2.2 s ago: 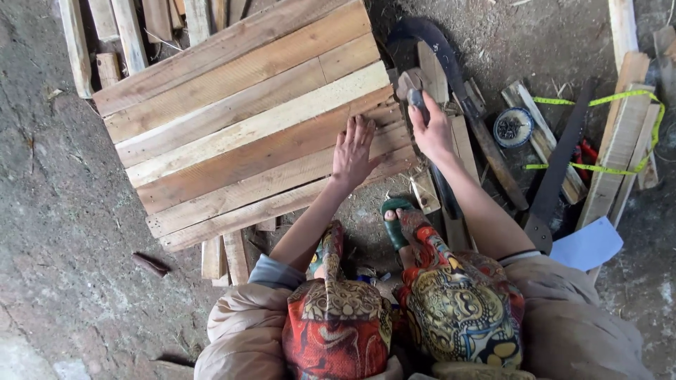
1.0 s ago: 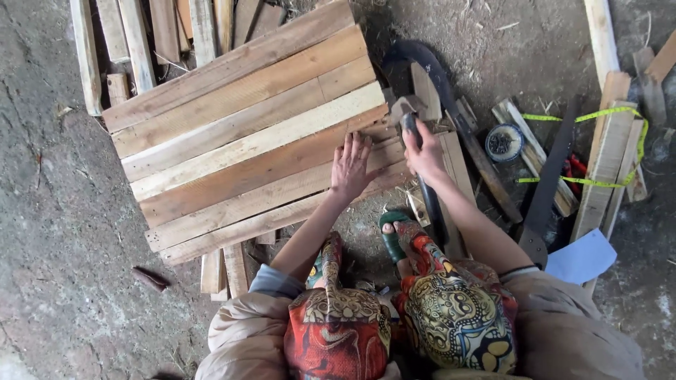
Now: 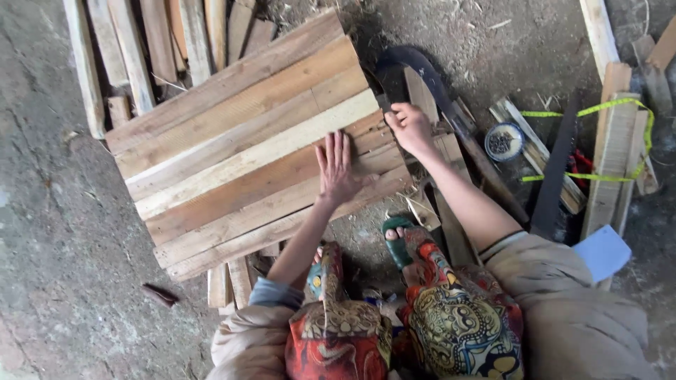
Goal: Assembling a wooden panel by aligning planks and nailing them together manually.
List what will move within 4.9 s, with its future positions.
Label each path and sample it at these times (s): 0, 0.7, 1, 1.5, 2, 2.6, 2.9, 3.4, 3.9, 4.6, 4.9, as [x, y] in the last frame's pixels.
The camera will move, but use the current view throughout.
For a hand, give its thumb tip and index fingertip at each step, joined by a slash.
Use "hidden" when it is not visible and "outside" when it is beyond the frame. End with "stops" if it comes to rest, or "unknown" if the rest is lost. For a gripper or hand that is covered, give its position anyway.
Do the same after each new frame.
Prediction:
reddish-brown plank: [269, 179] [271, 174] [269, 172] [270, 178] [258, 180] [266, 188] [263, 186] [269, 176] [275, 172] stops
left hand: [379, 178]/[347, 134] [386, 180]/[354, 137] [386, 180]/[354, 136] [384, 180]/[352, 137] [144, 228]/[125, 229] [149, 248]/[158, 249] [150, 249]/[163, 252] [157, 239]/[164, 243] [165, 238]/[167, 244] [173, 242]/[173, 244] [172, 241]/[172, 243]
right hand: [389, 115]/[395, 107] [380, 112]/[389, 114] [380, 113]/[389, 115] [380, 116]/[387, 115] [372, 137]/[383, 121] [384, 133]/[392, 120] [379, 134]/[387, 119] [393, 134]/[406, 120] [397, 130]/[402, 124] stops

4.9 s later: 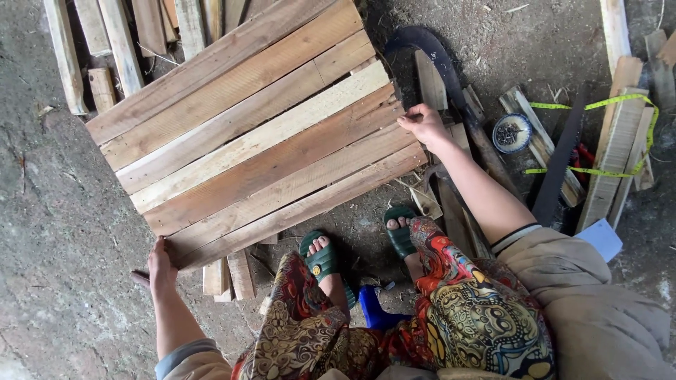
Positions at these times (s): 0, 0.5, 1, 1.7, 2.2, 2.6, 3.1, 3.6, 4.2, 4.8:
claw hammer with dark handle: hidden hidden hidden hidden hidden hidden [464, 199] [458, 200] [418, 139] [420, 133]
left hand: [159, 235]/[159, 237] [159, 228]/[173, 236] [158, 228]/[172, 235] [159, 227]/[173, 237] [156, 226]/[169, 237] [254, 174]/[231, 156] [372, 182]/[359, 119] stops
right hand: [398, 119]/[406, 115] [394, 116]/[404, 105] [392, 113]/[400, 107] [389, 107]/[403, 105] [384, 110]/[400, 105] [384, 109]/[398, 103] [461, 141]/[469, 137] [448, 195]/[460, 185] [409, 149]/[420, 139] [411, 141]/[419, 132]

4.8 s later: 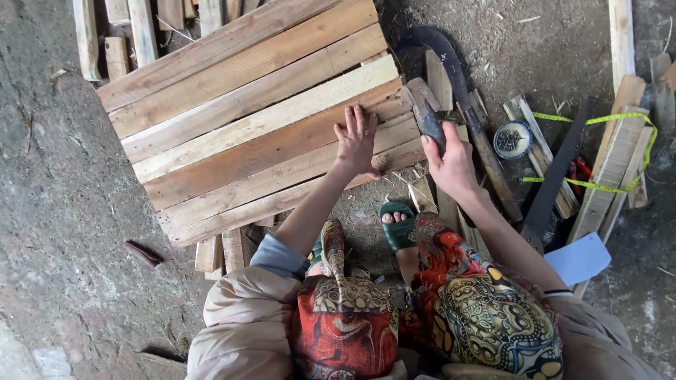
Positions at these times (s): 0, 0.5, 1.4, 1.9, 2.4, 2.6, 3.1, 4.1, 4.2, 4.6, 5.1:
claw hammer with dark handle: [434, 131] [440, 135] [438, 136] [445, 160] [443, 150] [426, 127] [437, 132] [465, 136] [476, 150] [494, 200] hidden
right hand: [423, 140]/[432, 132] [428, 146]/[435, 140] [421, 143]/[431, 136] [432, 164]/[444, 168] [428, 160]/[438, 165] [417, 146]/[426, 149] [420, 140]/[431, 141] [447, 142]/[460, 141] [461, 155]/[475, 152] [475, 191]/[486, 183] [427, 118]/[429, 112]

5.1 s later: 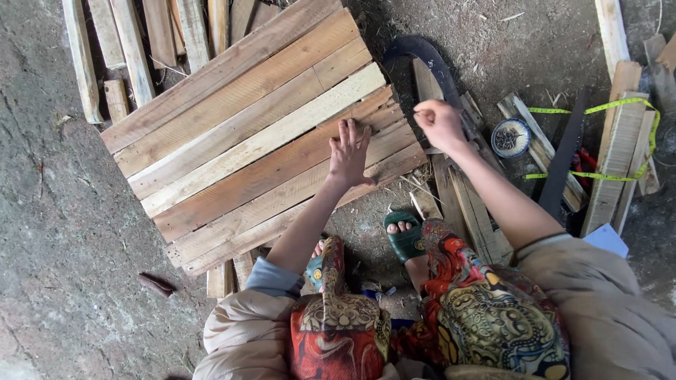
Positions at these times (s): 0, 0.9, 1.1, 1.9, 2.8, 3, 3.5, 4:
pale cream plank: [265, 139] [265, 139] [265, 139] [255, 146] stops
left hand: [372, 186]/[366, 127] [375, 185]/[368, 125] [335, 141]/[305, 108] [143, 216]/[151, 225] [141, 209]/[138, 212] [143, 210]/[138, 213] [147, 206]/[129, 208] [323, 177]/[299, 141]
right hand: [416, 118]/[417, 111] [403, 110]/[401, 104] [403, 103]/[403, 100] [396, 98]/[399, 103] [376, 92]/[382, 85] [382, 95]/[385, 85] [382, 94]/[383, 85] [366, 69]/[368, 62]

